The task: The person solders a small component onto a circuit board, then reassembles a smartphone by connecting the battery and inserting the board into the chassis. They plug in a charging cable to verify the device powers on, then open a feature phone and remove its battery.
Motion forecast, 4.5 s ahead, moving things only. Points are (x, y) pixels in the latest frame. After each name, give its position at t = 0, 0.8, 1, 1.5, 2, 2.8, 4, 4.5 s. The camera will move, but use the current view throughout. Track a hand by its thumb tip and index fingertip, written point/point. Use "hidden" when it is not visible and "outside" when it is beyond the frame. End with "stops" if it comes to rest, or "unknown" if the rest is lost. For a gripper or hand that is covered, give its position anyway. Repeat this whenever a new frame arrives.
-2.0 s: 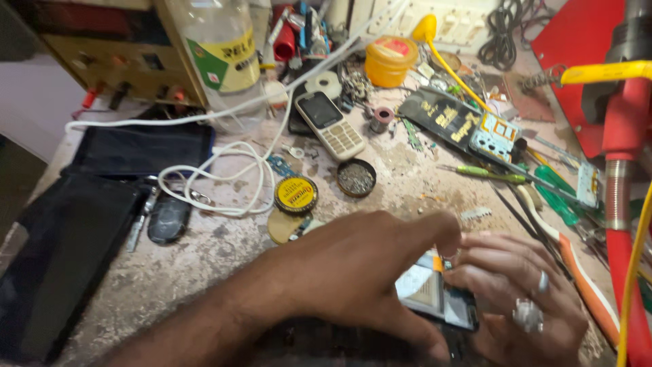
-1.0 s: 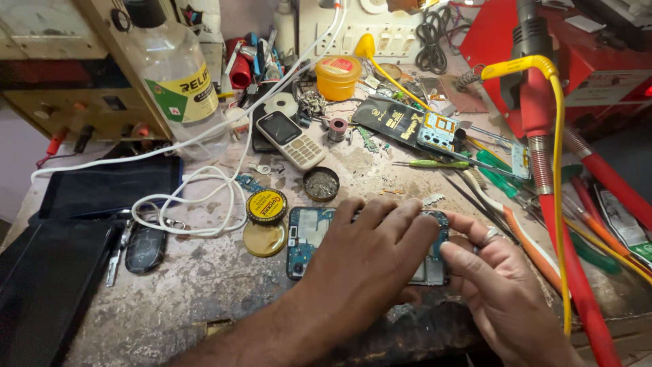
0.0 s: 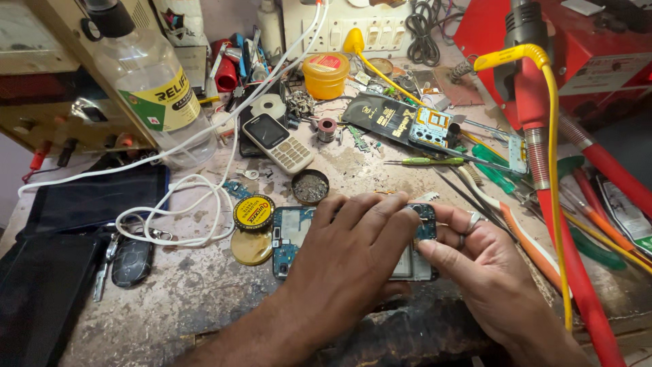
black smartphone with open back: (354, 243) (365, 234) (375, 233) (395, 229) (412, 225) (355, 238) (369, 252) (365, 248)
white charging cable: (204, 133) (204, 133) (204, 133) (248, 129) (256, 132) (369, 173) (402, 174) (395, 177)
left hand: (405, 296)/(413, 220) (406, 277)/(416, 217) (423, 278)/(433, 215) (426, 278)/(434, 227) (428, 271)/(437, 222) (397, 274)/(396, 227) (393, 307)/(417, 248) (386, 310)/(418, 244)
right hand: (428, 244)/(415, 213) (436, 224)/(425, 194) (434, 202)/(427, 176) (66, 211)/(69, 213) outside (449, 181)/(406, 148) (499, 228)/(470, 219) (475, 252)/(462, 236)

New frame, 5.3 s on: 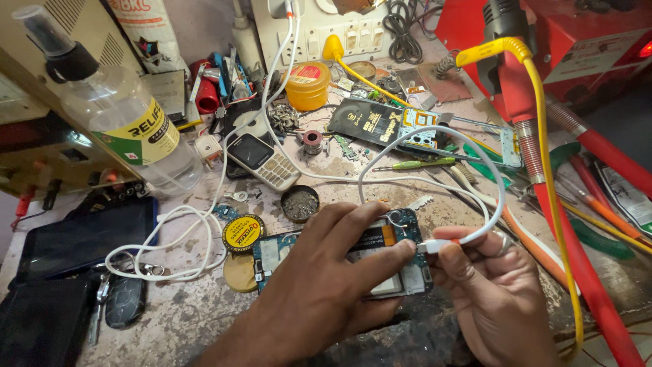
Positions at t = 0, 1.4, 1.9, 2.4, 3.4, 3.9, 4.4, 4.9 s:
black smartphone with open back: (351, 260) (379, 249) (387, 203) (389, 198) (378, 256) (389, 249) (402, 223) (396, 222)
white charging cable: (377, 180) (396, 177) (393, 173) (410, 159) (406, 177) (405, 176) (408, 175) (412, 170)
left hand: (390, 313)/(409, 245) (346, 329)/(358, 207) (325, 217)/(334, 200) (333, 206)/(341, 183) (307, 232)/(329, 225) (328, 239)/(347, 222) (349, 234)/(348, 217) (350, 229)/(350, 216)
right hand: (453, 252)/(442, 237) (433, 242)/(437, 231) (441, 235)/(442, 212) (441, 225)/(445, 219) (437, 276)/(441, 264) (436, 273)/(454, 253) (449, 251)/(454, 234) (448, 250)/(441, 224)

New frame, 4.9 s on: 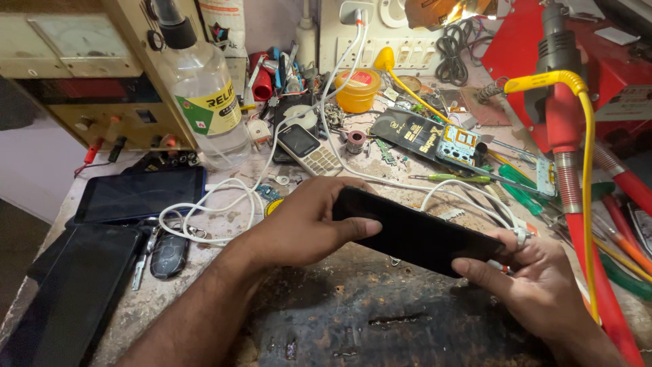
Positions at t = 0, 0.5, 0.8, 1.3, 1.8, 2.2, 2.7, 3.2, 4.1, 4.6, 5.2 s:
black smartphone with open back: (418, 232) (421, 225) (401, 205) (403, 193) (398, 195) (415, 215) (440, 243) (441, 234) (434, 234) (443, 247) (419, 214)
white charging cable: (438, 187) (445, 185) (460, 192) (464, 190) (461, 197) (440, 191) (440, 186) (434, 188) (429, 188) (434, 186) (440, 179)
left hand: (375, 230)/(376, 219) (382, 221)/(389, 207) (384, 186)/(388, 175) (389, 201)/(389, 171) (385, 189)/(390, 164) (399, 224)/(404, 192) (360, 237)/(399, 199) (377, 234)/(386, 211) (375, 228)/(383, 212) (363, 241)/(403, 216) (386, 220)/(386, 205)
right hand: (463, 269)/(459, 244) (467, 268)/(461, 240) (442, 266)/(436, 238) (437, 251)/(430, 234) (430, 261)/(423, 237) (446, 257)/(451, 239) (486, 249)/(505, 235) (478, 245)/(496, 235) (473, 252)/(481, 238) (480, 253)/(507, 243) (464, 244)/(465, 226)

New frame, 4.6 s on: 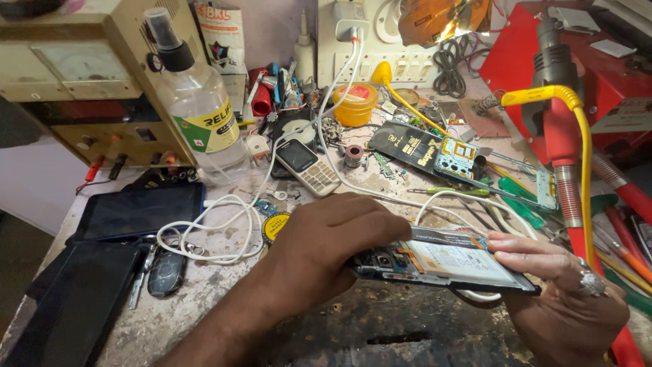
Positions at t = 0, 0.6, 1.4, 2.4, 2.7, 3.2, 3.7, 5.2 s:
black smartphone with open back: (443, 261) (420, 227) (411, 231) (394, 223) (402, 226) (401, 220) (398, 216) (386, 200)
white charging cable: (433, 200) (440, 191) (441, 193) (446, 192) (489, 195) stops
left hand: (362, 256)/(402, 232) (385, 234)/(385, 218) (375, 232)/(382, 212) (364, 226)/(367, 206) (369, 228)/(368, 204) (366, 222)/(369, 196) (363, 217)/(366, 194) (354, 204)/(353, 185)
right hand: (483, 267)/(510, 257) (466, 257)/(467, 238) (459, 266)/(456, 249) (466, 271)/(458, 257) (468, 280)/(478, 220) (501, 257)/(519, 214) (517, 257)/(531, 235) (450, 271)/(459, 264)

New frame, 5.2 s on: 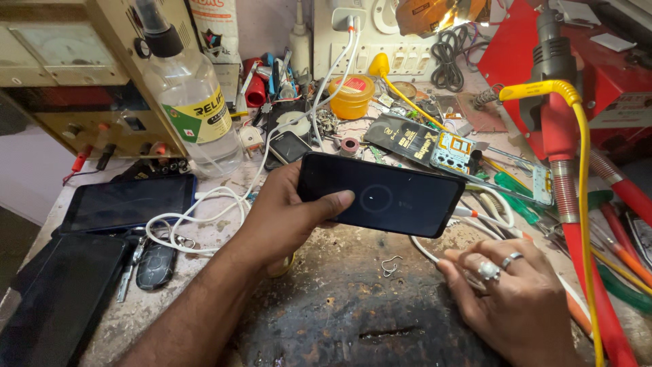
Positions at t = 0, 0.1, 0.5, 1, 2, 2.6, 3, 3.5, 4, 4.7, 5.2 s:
black smartphone with open back: (381, 195) (381, 195) (380, 198) (380, 194) (385, 189) (387, 190) (386, 188) (384, 184) (390, 183) (390, 180) (388, 177)
left hand: (349, 198)/(349, 179) (348, 200)/(348, 179) (348, 201)/(348, 184) (347, 196)/(347, 177) (354, 190)/(353, 174) (355, 193)/(354, 175) (352, 190)/(354, 173) (351, 187)/(351, 169) (356, 186)/(355, 165) (356, 184)/(356, 161) (353, 181)/(351, 160)
right hand: (445, 266)/(454, 259) (439, 275)/(446, 265) (436, 290)/(440, 281) (430, 290)/(433, 280) (399, 319)/(396, 272) (427, 285)/(429, 269) (416, 294)/(414, 274) (420, 283)/(422, 266) (422, 281)/(423, 264) (421, 281)/(421, 263) (417, 282)/(416, 257)

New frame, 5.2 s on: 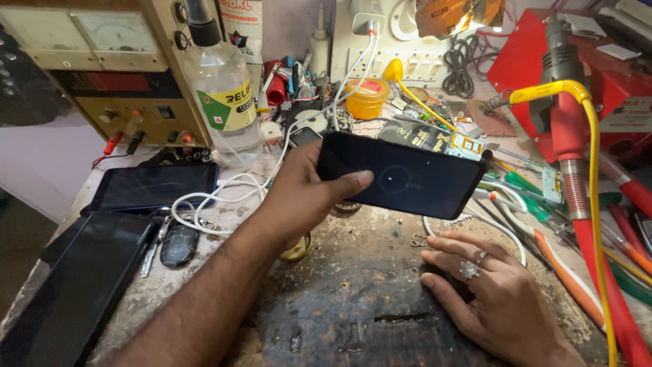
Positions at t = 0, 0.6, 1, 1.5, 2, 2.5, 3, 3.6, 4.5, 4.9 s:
black smartphone with open back: (400, 175) (400, 168) (399, 162) (399, 165) (394, 163) (393, 162) (387, 158) (385, 156) (401, 165) (399, 164)
white charging cable: (497, 187) (497, 187) (497, 187) (497, 187) (497, 187) (497, 187) (497, 187) (446, 246) stops
round tin lid with yellow label: hidden hidden (304, 227) hidden hidden hidden (310, 205) (310, 205) hidden hidden
round tin of amber flux: (295, 248) (295, 248) (301, 236) hidden hidden hidden (308, 218) (308, 218) hidden hidden
left hand: (366, 178)/(364, 159) (361, 170)/(361, 152) (360, 164)/(362, 146) (363, 168)/(362, 152) (360, 166)/(360, 150) (359, 165)/(357, 150) (354, 161)/(353, 143) (353, 163)/(353, 143) (364, 169)/(364, 152) (362, 168)/(362, 151)
right hand: (426, 280)/(426, 255) (287, 275)/(304, 228) (295, 252)/(307, 218) (312, 235)/(316, 222) (314, 233)/(316, 223) (320, 246)/(319, 231) (523, 174)/(536, 174) (455, 197)/(456, 179) (469, 195)/(466, 181) (459, 197)/(460, 189)

